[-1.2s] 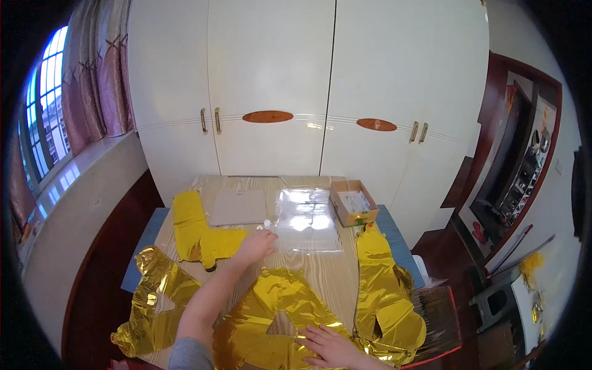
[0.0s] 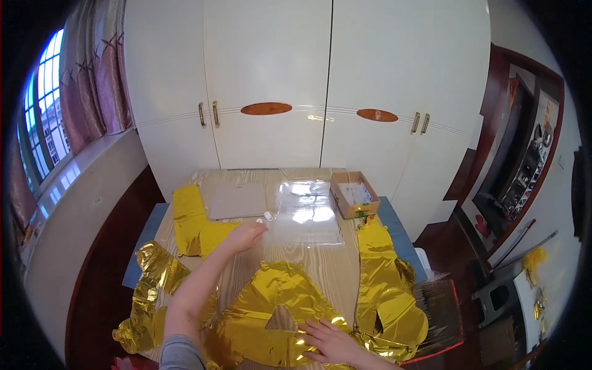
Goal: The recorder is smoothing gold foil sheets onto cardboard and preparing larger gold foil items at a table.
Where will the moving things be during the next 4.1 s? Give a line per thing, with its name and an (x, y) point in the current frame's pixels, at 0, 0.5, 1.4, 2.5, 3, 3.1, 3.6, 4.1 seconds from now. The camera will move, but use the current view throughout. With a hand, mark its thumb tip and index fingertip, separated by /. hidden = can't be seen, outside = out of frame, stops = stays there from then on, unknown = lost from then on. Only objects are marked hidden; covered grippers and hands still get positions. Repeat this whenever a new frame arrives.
gold foil balloon with red valve: (388, 301) (388, 301) (388, 301) (400, 266) (431, 231) (422, 242) (375, 306) (376, 307)
left hand: (261, 239)/(265, 231) (261, 243)/(264, 230) (269, 318)/(275, 290) (356, 317)/(366, 297) (366, 328)/(378, 305) (367, 326)/(376, 303) (380, 278)/(381, 283) (391, 257)/(385, 244)
right hand: (305, 354)/(299, 334) (304, 355)/(299, 335) (368, 321)/(375, 298) (434, 261)/(424, 260) (458, 234)/(452, 241) (423, 263)/(427, 266) (340, 349)/(340, 339) (343, 361)/(344, 352)

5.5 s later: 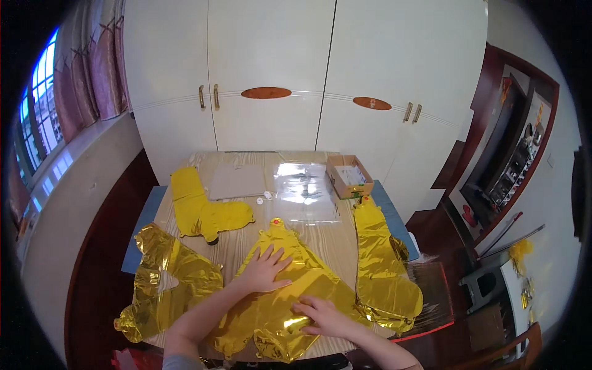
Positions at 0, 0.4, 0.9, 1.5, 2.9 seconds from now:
right hand: (303, 329)/(294, 302) (340, 328)/(327, 323) (295, 270)/(299, 248) (291, 270)/(296, 244) (290, 246)/(286, 233)

